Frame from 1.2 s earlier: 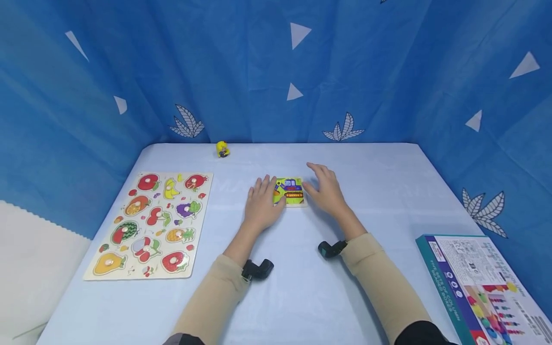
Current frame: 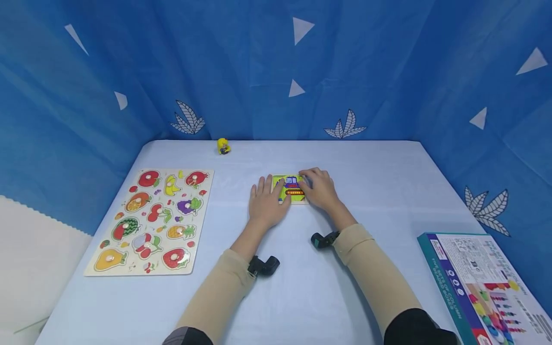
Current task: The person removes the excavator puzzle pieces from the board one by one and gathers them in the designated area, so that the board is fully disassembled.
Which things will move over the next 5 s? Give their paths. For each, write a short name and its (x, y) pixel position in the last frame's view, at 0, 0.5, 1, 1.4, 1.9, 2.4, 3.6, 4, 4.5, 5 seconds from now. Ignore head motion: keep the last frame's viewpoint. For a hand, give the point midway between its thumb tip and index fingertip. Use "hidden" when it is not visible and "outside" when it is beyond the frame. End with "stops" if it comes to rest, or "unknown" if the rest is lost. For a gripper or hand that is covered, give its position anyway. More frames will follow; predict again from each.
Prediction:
green jigsaw corner piece with purple edge: (298, 179) (300, 180) (300, 180) (300, 179) (300, 179) (299, 178) (322, 168) (351, 165) (365, 168) (364, 170)
right hand: (299, 177) (298, 178) (297, 179) (298, 178) (298, 178) (297, 178) (322, 167) (352, 162) (366, 166) (367, 168)

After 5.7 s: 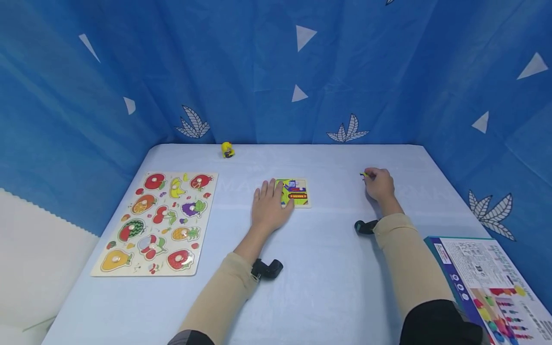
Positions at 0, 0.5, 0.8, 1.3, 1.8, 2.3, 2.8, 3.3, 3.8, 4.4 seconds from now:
right hand: (368, 174) (362, 165) (346, 163) (311, 172) (295, 181) (293, 182) (293, 181) (293, 180) (295, 178) (302, 176)

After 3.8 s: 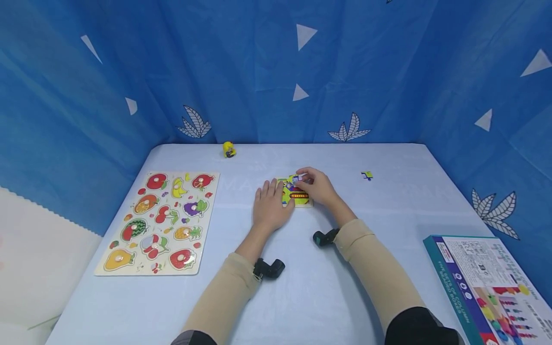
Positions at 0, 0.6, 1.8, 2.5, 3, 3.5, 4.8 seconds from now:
jigsaw piece with cab window: (295, 179) (301, 177) (342, 171) stops
right hand: (296, 178) (303, 176) (347, 169) (345, 171) (332, 166) (303, 173) (283, 181)

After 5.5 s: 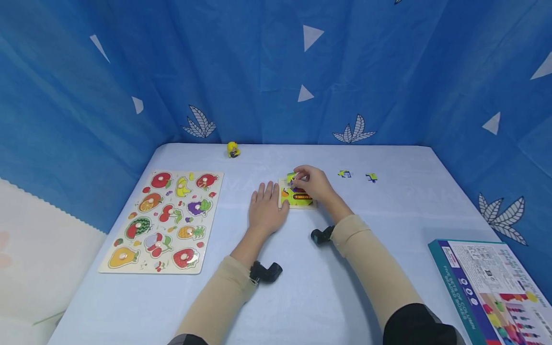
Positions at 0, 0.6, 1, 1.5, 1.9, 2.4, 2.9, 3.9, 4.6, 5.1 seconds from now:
green jigsaw corner piece with excavator arm: (292, 178) (318, 172) (328, 172) stops
right hand: (293, 176) (321, 169) (331, 170) (329, 172) (329, 172) (311, 180) (308, 191) stops

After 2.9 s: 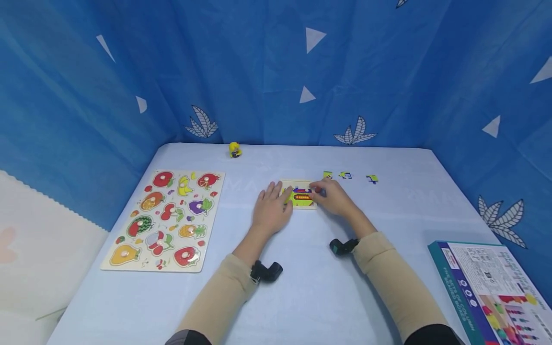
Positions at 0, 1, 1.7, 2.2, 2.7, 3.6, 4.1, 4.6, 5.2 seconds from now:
purple and red jigsaw edge piece: (308, 194) (311, 191) (310, 192) (309, 192) (309, 192) (309, 192) (310, 190) (324, 187) (372, 193)
right hand: (309, 191) (308, 192) (309, 192) (309, 191) (308, 191) (308, 191) (311, 188) (327, 185) (375, 190)

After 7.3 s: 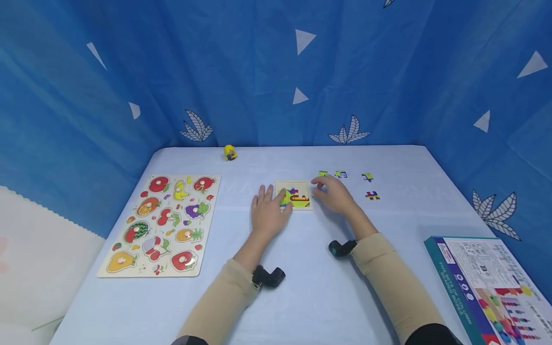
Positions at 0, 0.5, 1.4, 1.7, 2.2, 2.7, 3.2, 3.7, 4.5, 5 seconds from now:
purple, red and green jigsaw piece: (294, 194) (294, 193) (296, 191) (296, 190) (314, 187) (338, 190) (347, 190) stops
right hand: (312, 187) (293, 191) (293, 190) (293, 190) (310, 185) (336, 188) (345, 188) (346, 188) (346, 193) (343, 188)

